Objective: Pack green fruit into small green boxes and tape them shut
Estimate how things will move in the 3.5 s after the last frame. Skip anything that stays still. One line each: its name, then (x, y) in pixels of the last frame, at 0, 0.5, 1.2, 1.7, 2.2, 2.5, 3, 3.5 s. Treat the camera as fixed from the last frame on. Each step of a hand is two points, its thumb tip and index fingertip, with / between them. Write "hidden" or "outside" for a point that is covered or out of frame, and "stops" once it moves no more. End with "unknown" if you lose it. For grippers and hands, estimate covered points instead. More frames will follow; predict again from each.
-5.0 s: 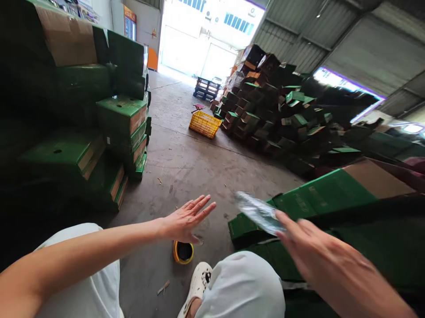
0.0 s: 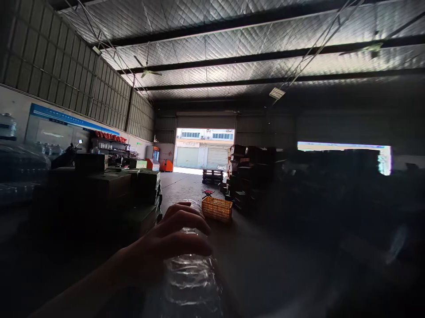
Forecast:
clear plastic water bottle: (190, 265) (190, 264) outside outside outside outside outside outside
white bottle cap: hidden hidden (210, 259) (182, 287) (183, 286) (184, 293) (185, 285) (184, 280)
left hand: (203, 285)/(210, 249) (199, 276)/(211, 248) outside/(188, 297) outside outside outside outside (161, 308)/outside

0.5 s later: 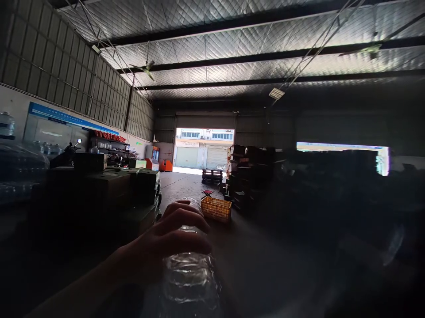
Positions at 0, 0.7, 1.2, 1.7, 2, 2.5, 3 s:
clear plastic water bottle: (189, 263) outside outside outside outside outside outside
white bottle cap: hidden (209, 259) (182, 287) (183, 286) (183, 293) (185, 285) (183, 280)
left hand: (198, 276)/(210, 248) outside/(187, 296) outside outside outside outside (160, 308)/outside

